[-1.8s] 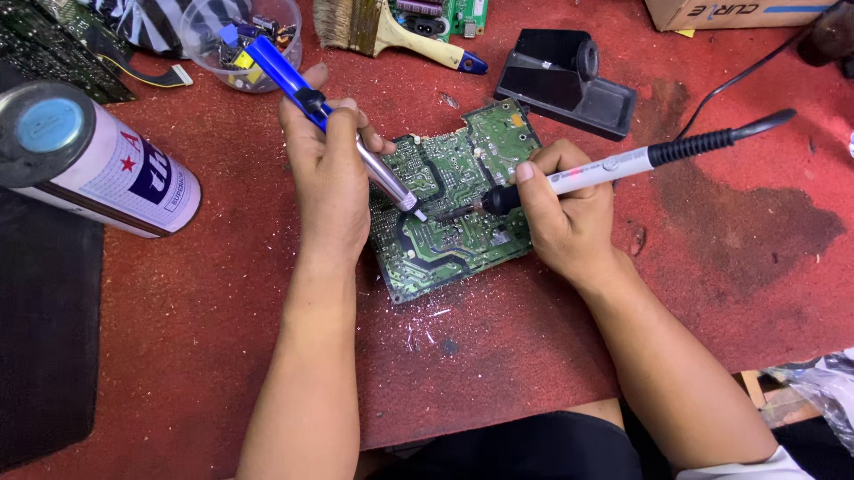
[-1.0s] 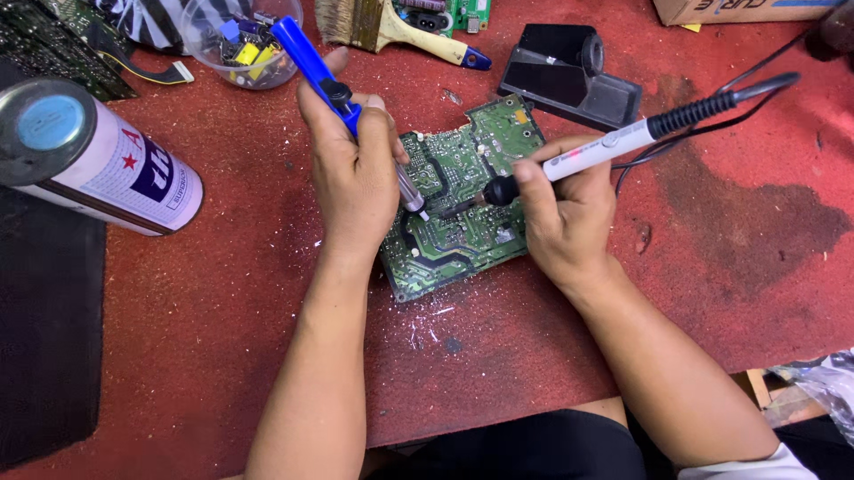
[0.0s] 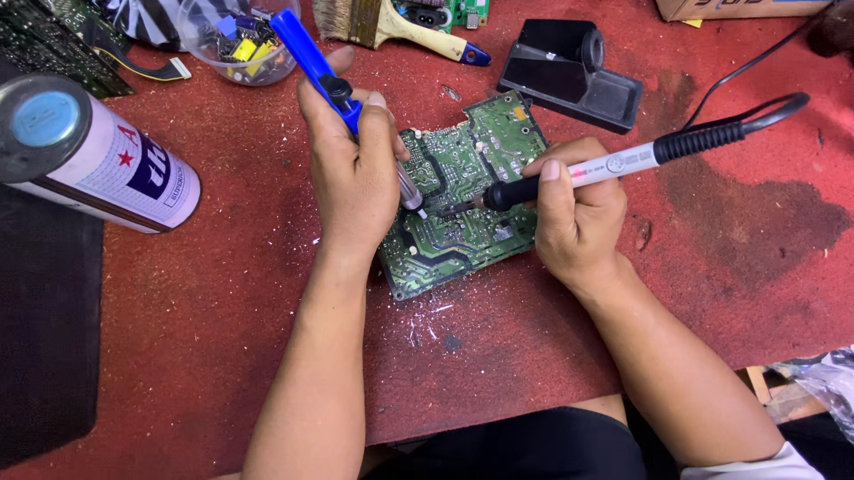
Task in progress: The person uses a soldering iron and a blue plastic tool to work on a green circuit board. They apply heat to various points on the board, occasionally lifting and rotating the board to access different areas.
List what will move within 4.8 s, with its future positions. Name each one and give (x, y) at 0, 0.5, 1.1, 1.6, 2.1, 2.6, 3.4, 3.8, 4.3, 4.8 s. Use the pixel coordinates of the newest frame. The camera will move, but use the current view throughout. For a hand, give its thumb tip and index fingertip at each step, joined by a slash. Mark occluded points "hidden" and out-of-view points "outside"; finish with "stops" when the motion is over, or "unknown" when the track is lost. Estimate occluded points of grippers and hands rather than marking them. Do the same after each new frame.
white and black soldering iron: (590, 171) (587, 176) (590, 174) (594, 172) (592, 187) (591, 198) stops
left hand: (371, 100)/(354, 63) (360, 98)/(335, 57) (376, 99)/(355, 56) (376, 104)/(352, 51) (376, 101)/(352, 51) (379, 101)/(358, 56) (365, 97)/(341, 51) (360, 100)/(339, 51) (366, 99)/(345, 56) (368, 99)/(346, 56)
right hand: (554, 162)/(527, 175) (551, 168)/(525, 176) (553, 168)/(528, 179) (559, 165)/(530, 179) (549, 178)/(527, 184) (547, 187)/(531, 191) (550, 189)/(534, 192) stops

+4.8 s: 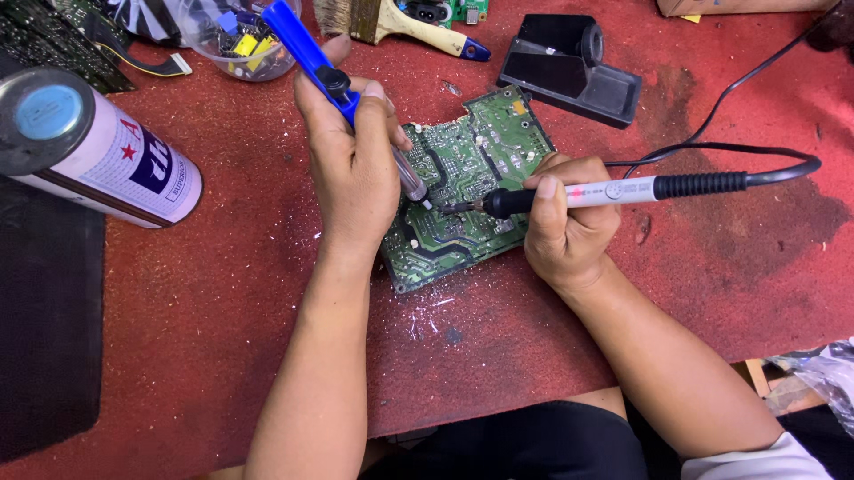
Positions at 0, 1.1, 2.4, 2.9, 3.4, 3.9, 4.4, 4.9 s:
blue and silver desoldering pump: (348, 104) (342, 102) (319, 152) (319, 152) (328, 151) stops
white and black soldering iron: (591, 193) (602, 217) stops
left hand: (369, 92)/(347, 49) (365, 88)/(336, 42) (325, 132)/(289, 96) (328, 131)/(291, 94) (341, 135)/(305, 93) (352, 136)/(315, 92) stops
right hand: (549, 182)/(537, 188) (568, 198)/(544, 197) (569, 195)/(542, 197) (568, 197)/(543, 199) stops

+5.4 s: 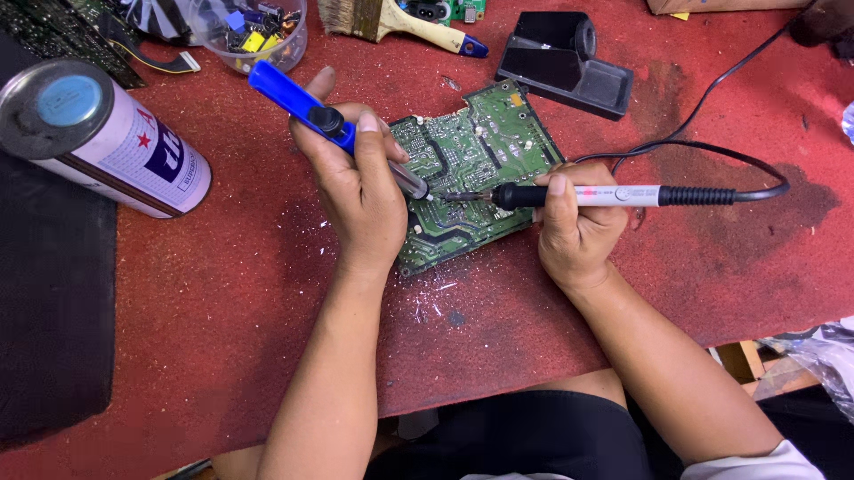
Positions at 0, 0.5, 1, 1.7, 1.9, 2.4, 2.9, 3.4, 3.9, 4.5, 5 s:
white and black soldering iron: (596, 196) (599, 184) (600, 172) (599, 165) (598, 164) (599, 163) (602, 155) stops
right hand: (560, 176)/(543, 182) (563, 161)/(549, 175) (567, 151)/(554, 172) (567, 144)/(552, 165) (567, 144)/(555, 167) (566, 143)/(550, 164) (579, 135)/(556, 152) (579, 137)/(557, 160) stops

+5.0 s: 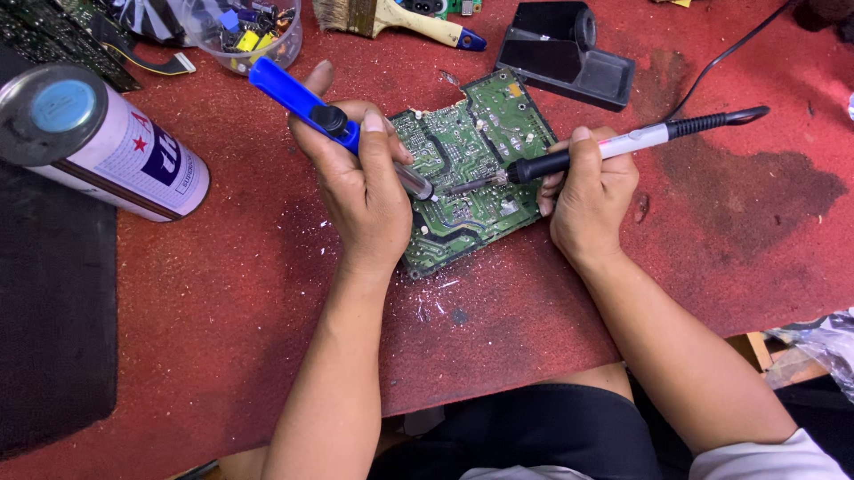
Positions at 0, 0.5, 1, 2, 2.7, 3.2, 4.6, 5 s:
blue and silver desoldering pump: (346, 131) (341, 130) (340, 130) (343, 129) (342, 130) (345, 129) (327, 134) (331, 135)
white and black soldering iron: (604, 149) (597, 152) (593, 167) (591, 176) (591, 181) stops
left hand: (367, 116)/(326, 73) (362, 116)/(324, 71) (362, 114)/(322, 73) (364, 115)/(325, 72) (364, 114)/(326, 72) (366, 114)/(328, 73) (345, 120)/(304, 78) (347, 119)/(309, 79)
right hand: (583, 128)/(560, 155) (571, 133)/(551, 159) (559, 148)/(538, 171) (558, 156)/(537, 175) (557, 161)/(537, 177) stops

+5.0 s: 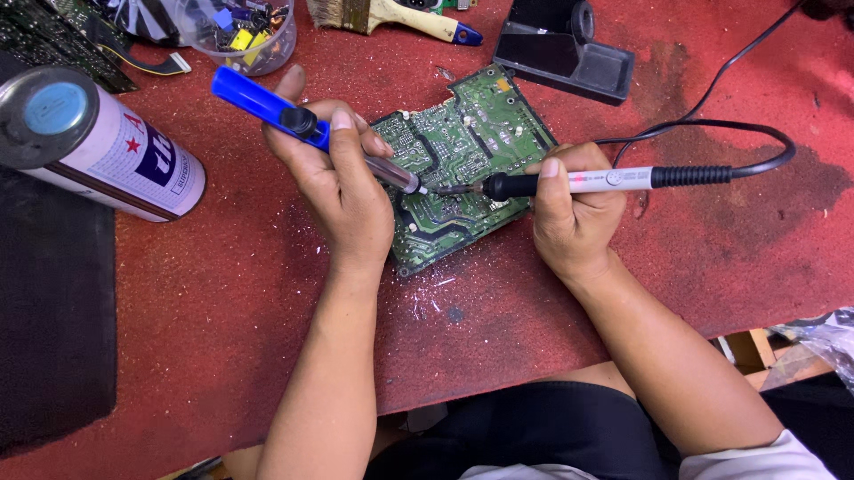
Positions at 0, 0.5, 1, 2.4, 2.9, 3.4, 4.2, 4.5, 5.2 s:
blue and silver desoldering pump: (320, 135) (322, 135) (334, 135) (216, 106) (257, 108) (252, 119) (318, 118) (231, 123) (263, 122)
white and black soldering iron: (587, 181) (588, 180) (592, 165) (615, 152) (612, 150) stops
left hand: (336, 118)/(297, 78) (340, 120)/(302, 80) (354, 121)/(317, 81) (218, 99)/(186, 52) (262, 100)/(276, 78) (232, 108)/(252, 77) (307, 103)/(327, 75) (188, 108)/(211, 77) (256, 92)/(254, 80)
right hand: (551, 161)/(534, 178) (551, 160)/(535, 176) (555, 145)/(542, 167) (585, 132)/(565, 151) (580, 131)/(562, 149) (581, 132)/(562, 151) (575, 134)/(559, 152) (582, 133)/(562, 150) (576, 136)/(557, 141)

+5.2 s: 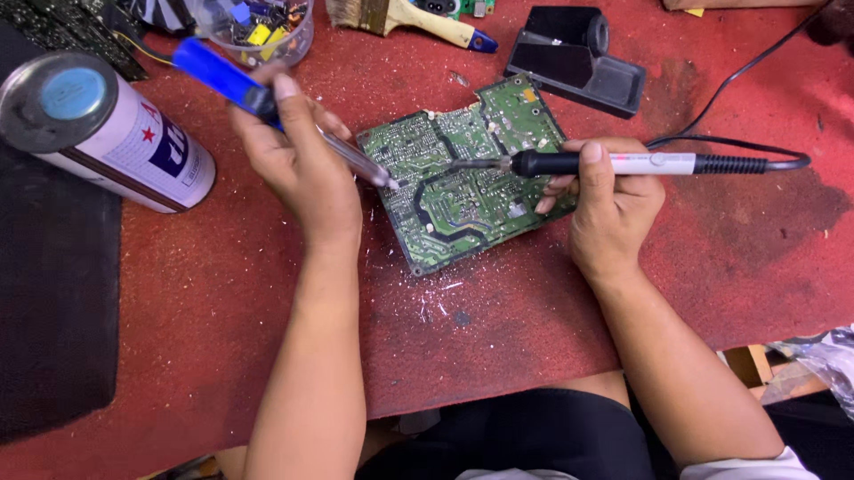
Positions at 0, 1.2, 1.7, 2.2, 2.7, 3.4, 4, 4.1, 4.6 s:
blue and silver desoldering pump: (286, 117) (335, 125) (342, 123) (312, 134) (255, 123) (241, 122) (292, 125) stops
white and black soldering iron: (623, 164) (630, 160) (619, 164) (632, 165) (632, 167) (597, 168) (582, 168) (581, 168) (575, 173)
left hand: (281, 88)/(279, 75) (314, 99)/(330, 80) (330, 103)/(336, 79) (265, 101)/(285, 84) (227, 103)/(228, 80) (208, 103)/(217, 82) (263, 105)/(272, 81) stops
right hand: (593, 146)/(573, 151) (599, 141)/(578, 157) (589, 146)/(569, 161) (604, 145)/(580, 154) (604, 146)/(594, 136) (559, 152)/(549, 158) (544, 153)/(535, 158) (544, 154)/(534, 159) (537, 158)/(528, 165)

